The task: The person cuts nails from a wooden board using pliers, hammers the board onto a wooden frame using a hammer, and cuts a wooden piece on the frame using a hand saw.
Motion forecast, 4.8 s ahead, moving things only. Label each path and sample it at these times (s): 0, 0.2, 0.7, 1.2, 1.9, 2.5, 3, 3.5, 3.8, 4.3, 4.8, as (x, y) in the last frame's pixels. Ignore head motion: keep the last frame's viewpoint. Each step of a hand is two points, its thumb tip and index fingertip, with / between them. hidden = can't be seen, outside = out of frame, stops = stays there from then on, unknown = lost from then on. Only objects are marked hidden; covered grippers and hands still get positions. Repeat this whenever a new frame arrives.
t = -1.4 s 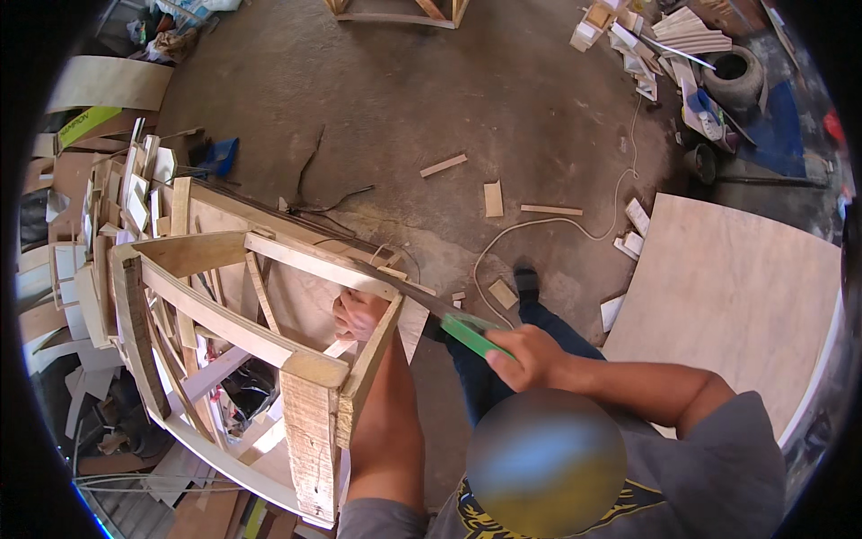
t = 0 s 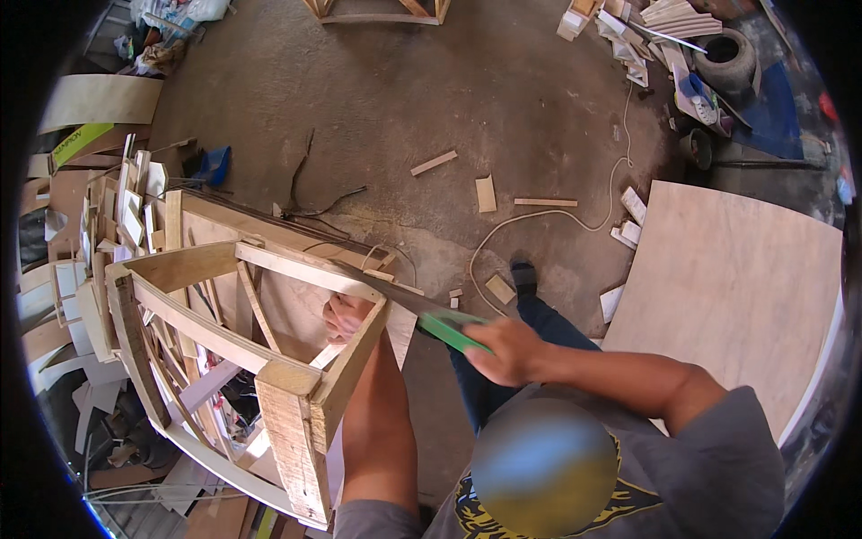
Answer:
hand saw with green handle: (412, 305) (409, 299) (399, 297) (378, 279) (381, 285) (375, 284) (431, 311) (397, 298) (416, 311) (393, 292) (428, 310)
right hand: (460, 348)/(468, 343) (461, 344)/(467, 343) (439, 334)/(449, 333) (434, 327)/(443, 329) (437, 332)/(446, 332) (433, 328)/(443, 328) (477, 357)/(484, 355) (444, 347)/(454, 345) (461, 358)/(469, 355) (448, 341)/(453, 338) (471, 351)/(477, 347)

